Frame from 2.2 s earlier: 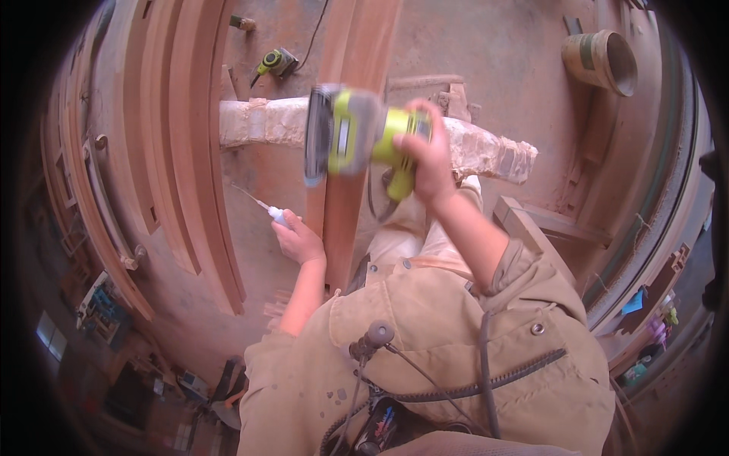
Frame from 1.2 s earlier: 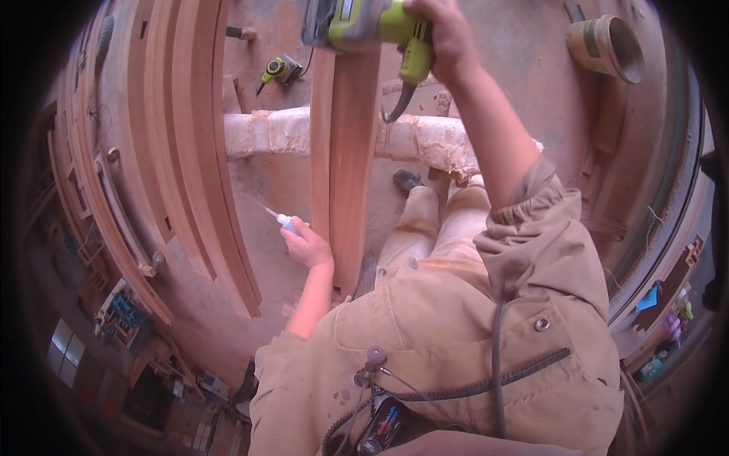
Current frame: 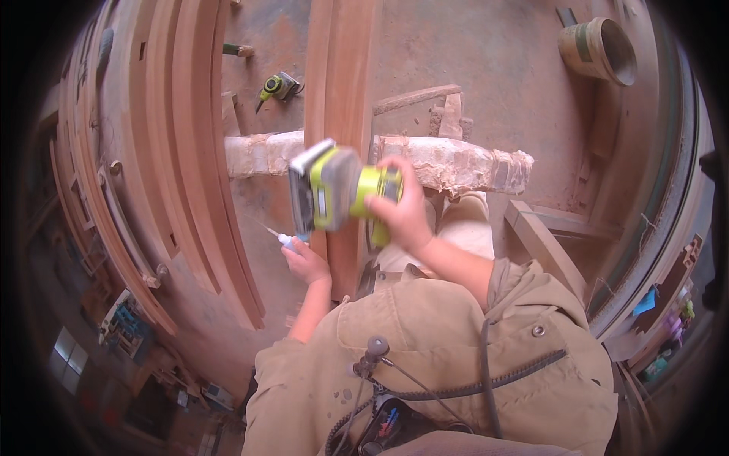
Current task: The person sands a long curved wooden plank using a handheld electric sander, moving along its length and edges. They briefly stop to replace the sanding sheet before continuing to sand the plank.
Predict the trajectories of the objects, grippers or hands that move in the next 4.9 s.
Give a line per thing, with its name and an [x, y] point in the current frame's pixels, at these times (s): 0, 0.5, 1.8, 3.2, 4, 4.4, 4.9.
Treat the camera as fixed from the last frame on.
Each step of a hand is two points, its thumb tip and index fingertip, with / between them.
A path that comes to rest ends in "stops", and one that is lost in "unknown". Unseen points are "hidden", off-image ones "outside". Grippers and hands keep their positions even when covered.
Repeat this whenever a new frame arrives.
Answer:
green and grey electric sander: [344, 189] [367, 20] [344, 223] [345, 268] [344, 304] [343, 236] [344, 257]
small white glue bottle with long nozzle: [288, 242] [290, 240] [290, 231] [297, 279] stops
left hand: [294, 238]/[296, 243] [297, 235]/[299, 241] [296, 228]/[297, 231] [302, 275]/[307, 276] stops
right hand: [369, 193]/[381, 163] outside [366, 234]/[380, 203] [366, 274]/[376, 247] [361, 307]/[371, 284] [370, 243]/[378, 213] [368, 263]/[376, 236]

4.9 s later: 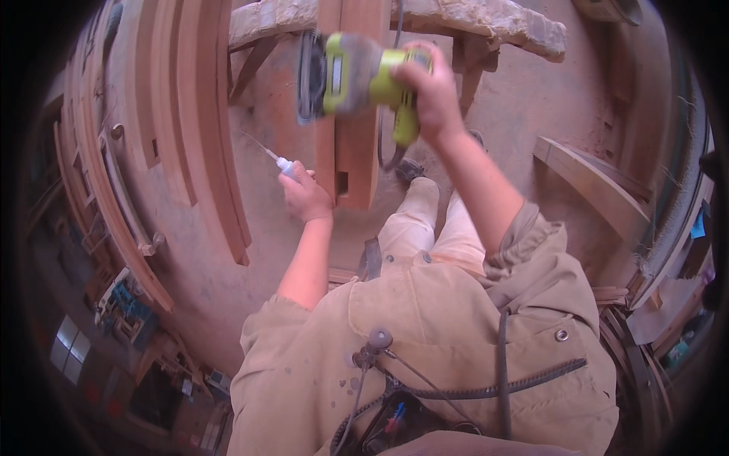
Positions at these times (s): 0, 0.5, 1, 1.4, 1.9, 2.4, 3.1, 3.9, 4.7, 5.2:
green and grey electric sander: [359, 78] [356, 141] [349, 183] [360, 58] [363, 100] [361, 113] [321, 41] [301, 100] [300, 51] [290, 45]
small white glue bottle with long nozzle: [287, 169] [285, 169] [280, 173] [285, 167] [286, 168] [285, 168] [289, 168] [300, 167] [299, 176] [293, 214]
left hand: [296, 162]/[298, 171] [297, 163]/[295, 171] [291, 170]/[295, 172] [294, 162]/[298, 172] [295, 162]/[298, 172] [297, 162]/[296, 171] [298, 160]/[300, 171] [307, 162]/[307, 172] [303, 168]/[314, 176] [295, 208]/[307, 209]
right hand: [394, 74]/[403, 55] [388, 139]/[399, 113] [380, 182]/[392, 153] [399, 54]/[406, 38] [394, 104]/[404, 82] [392, 116]/[401, 94] [335, 23]/[354, 6] [312, 104]/[293, 70] [306, 66]/[293, 31] [292, 47]/[282, 16]

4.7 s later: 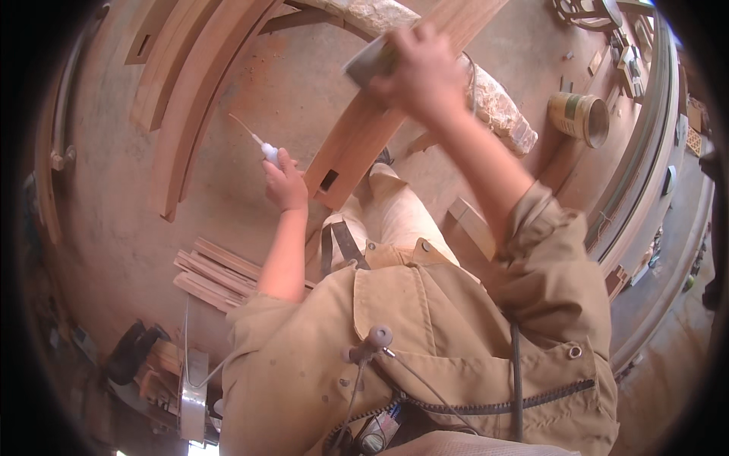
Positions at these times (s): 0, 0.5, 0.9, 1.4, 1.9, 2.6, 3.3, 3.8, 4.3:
green and grey electric sander: [382, 64] [376, 52] [331, 153] [384, 55] [306, 167] [306, 148] [366, 56] [354, 92] outside
small white glue bottle with long nozzle: [271, 154] [246, 188] [239, 187] [246, 212] [236, 230] [242, 239] [255, 208] [268, 153] [288, 143]
left hand: [281, 150]/[282, 161] [253, 184]/[259, 188] [246, 182]/[254, 186] [251, 208]/[258, 206] [242, 226]/[249, 223] [248, 237]/[253, 233] [262, 206]/[264, 202] [277, 149]/[284, 152] [296, 135]/[297, 150]
right hand: [376, 78]/[391, 46] [376, 55]/[390, 26] [318, 186]/[305, 152] [385, 55]/[400, 22] [308, 190]/[300, 161] [307, 163]/[304, 127] [361, 48]/[380, 19] [336, 109]/[336, 73] outside

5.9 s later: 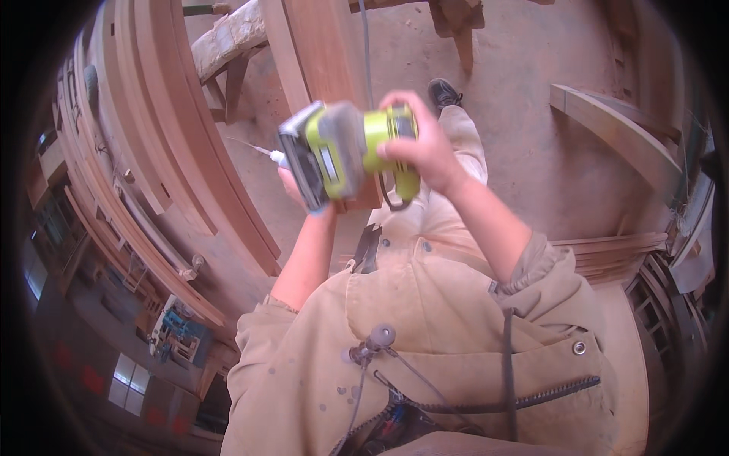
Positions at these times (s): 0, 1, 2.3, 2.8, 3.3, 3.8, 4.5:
green and grey electric sander: [345, 150] [347, 172] [359, 203] [358, 198] [352, 190] [348, 179] [334, 128]
left hand: [307, 151]/[302, 149] [300, 144]/[310, 136] [281, 160]/[299, 154] [281, 157]/[301, 150] [311, 148]/[313, 138] [315, 146]/[311, 133] [304, 151]/[293, 140]
right hand: [384, 146]/[386, 107] [380, 166]/[387, 126] [387, 207]/[391, 166] [388, 200]/[393, 161] [383, 191]/[387, 153] [378, 178]/[384, 140] [369, 130]/[376, 93]

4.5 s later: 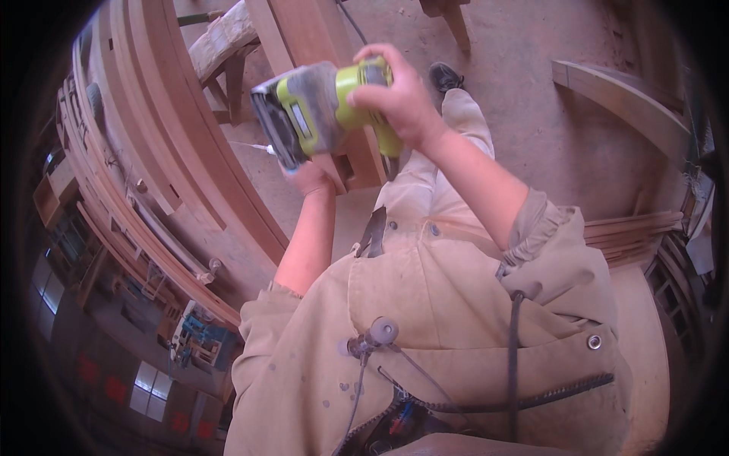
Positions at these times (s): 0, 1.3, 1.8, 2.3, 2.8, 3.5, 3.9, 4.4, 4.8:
green and grey electric sander: [321, 108] [297, 7] [318, 64] outside outside [302, 7] [323, 76] outside [307, 40]
small white glue bottle with long nozzle: [271, 149] [298, 158] [301, 162] [296, 162] [298, 160] [298, 157] [297, 158] [302, 155] [303, 154]
left hand: [304, 142]/[293, 133] [302, 149]/[313, 159] [305, 152]/[310, 163] [302, 151]/[312, 161] [304, 149]/[313, 159] stops
right hand: [354, 105]/[360, 71] outside [344, 52]/[349, 23] outside outside outside [355, 50]/[349, 28] outside [336, 38]/[295, 15]

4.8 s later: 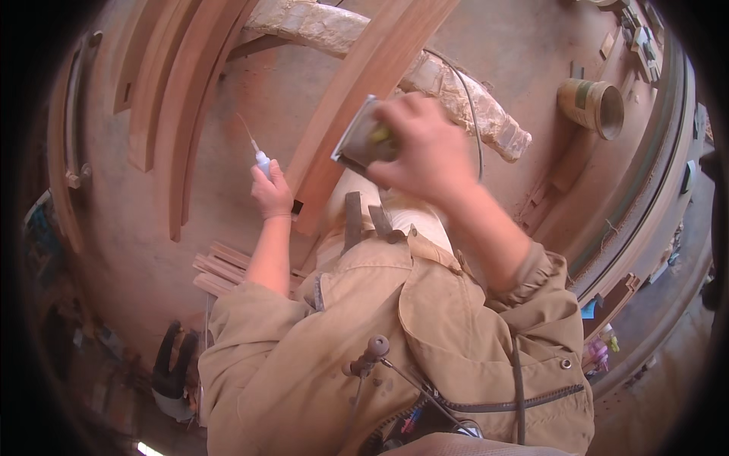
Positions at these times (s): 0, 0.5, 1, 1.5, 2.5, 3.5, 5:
green and grey electric sander: [374, 139] [371, 98] [359, 158] [415, 52] [407, 56] [377, 116] [412, 55]
small white glue bottle with long nozzle: [263, 163] [263, 165] [260, 164] [260, 162] [259, 161] [259, 161] [256, 177]
left hand: [272, 161]/[267, 167] [274, 160]/[267, 166] [271, 159]/[264, 167] [271, 158]/[264, 166] [271, 159]/[263, 167] [270, 159]/[262, 166] [265, 171]/[260, 181]
right hand: [387, 156]/[385, 116] [367, 116]/[372, 80] [332, 179]/[329, 162] [405, 47]/[410, 24] [396, 54]/[403, 35] [377, 142]/[387, 108] [441, 69]/[446, 54]

